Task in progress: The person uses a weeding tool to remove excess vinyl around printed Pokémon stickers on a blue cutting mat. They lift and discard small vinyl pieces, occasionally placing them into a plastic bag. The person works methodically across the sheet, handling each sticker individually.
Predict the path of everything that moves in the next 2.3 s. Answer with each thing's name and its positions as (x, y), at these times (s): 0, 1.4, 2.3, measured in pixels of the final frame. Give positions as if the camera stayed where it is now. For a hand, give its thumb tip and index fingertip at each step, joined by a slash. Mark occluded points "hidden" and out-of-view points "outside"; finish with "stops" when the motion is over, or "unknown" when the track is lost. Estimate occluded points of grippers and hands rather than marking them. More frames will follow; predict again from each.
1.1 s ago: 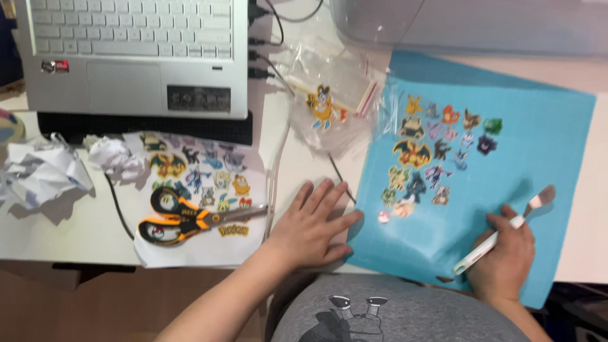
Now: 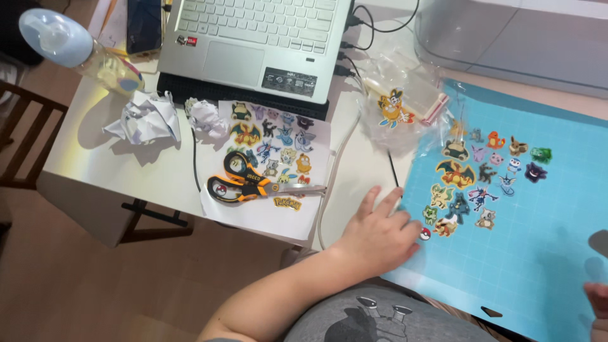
blue cutting mat with Pokémon stickers: (518, 211) (539, 210) (546, 201)
left hand: (417, 246)/(414, 231) (476, 320)/(466, 312) (481, 214)/(486, 178)
right hand: (600, 307)/(584, 285) (521, 335)/(507, 304) (573, 280)/(593, 285)

